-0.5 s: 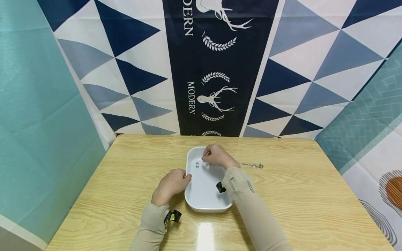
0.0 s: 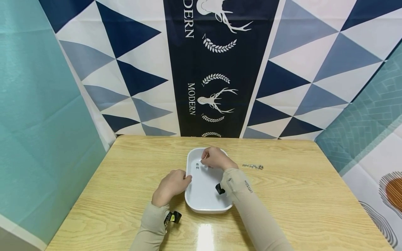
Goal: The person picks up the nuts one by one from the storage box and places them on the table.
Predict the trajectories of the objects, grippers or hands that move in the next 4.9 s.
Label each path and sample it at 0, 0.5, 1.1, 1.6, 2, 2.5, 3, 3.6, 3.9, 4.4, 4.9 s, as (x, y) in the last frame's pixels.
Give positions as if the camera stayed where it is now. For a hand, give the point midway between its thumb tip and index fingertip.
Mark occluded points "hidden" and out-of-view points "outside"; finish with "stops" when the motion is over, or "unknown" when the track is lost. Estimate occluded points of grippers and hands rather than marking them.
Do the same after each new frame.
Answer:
small metal nut: (197, 167) (197, 167) hidden hidden hidden (201, 170) (210, 167) (221, 163) (226, 160) (234, 157) (239, 158)
right hand: (209, 162) (207, 166) (206, 170) (206, 171) (207, 171) (210, 169) (218, 168) (227, 165) (235, 161) (241, 158) (247, 158)

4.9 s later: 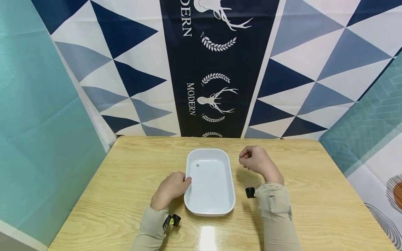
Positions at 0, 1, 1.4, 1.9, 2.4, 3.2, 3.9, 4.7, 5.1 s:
right hand: (247, 159) (250, 165) (250, 165) (250, 164) (249, 167) (248, 165) (239, 152) (213, 152) (208, 156)

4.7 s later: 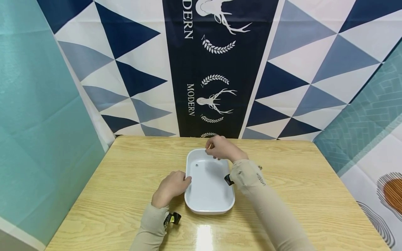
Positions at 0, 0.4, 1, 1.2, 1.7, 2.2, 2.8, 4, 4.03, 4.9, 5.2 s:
small metal nut: (197, 165) (197, 165) (197, 165) (197, 165) hidden hidden hidden (211, 153) (212, 153) (230, 149) (233, 151)
right hand: (212, 151) (207, 156) (203, 160) (202, 162) (204, 166) (205, 167) (208, 166) (220, 155) (220, 155) (238, 149) (241, 151)

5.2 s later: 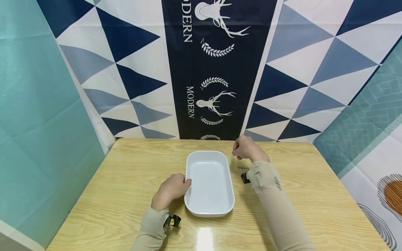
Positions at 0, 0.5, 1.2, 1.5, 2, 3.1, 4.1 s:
small metal nut: (233, 153) (234, 159) (235, 167) hidden hidden hidden hidden
right hand: (241, 153) (243, 159) (244, 166) (244, 168) (245, 169) (243, 168) (238, 173)

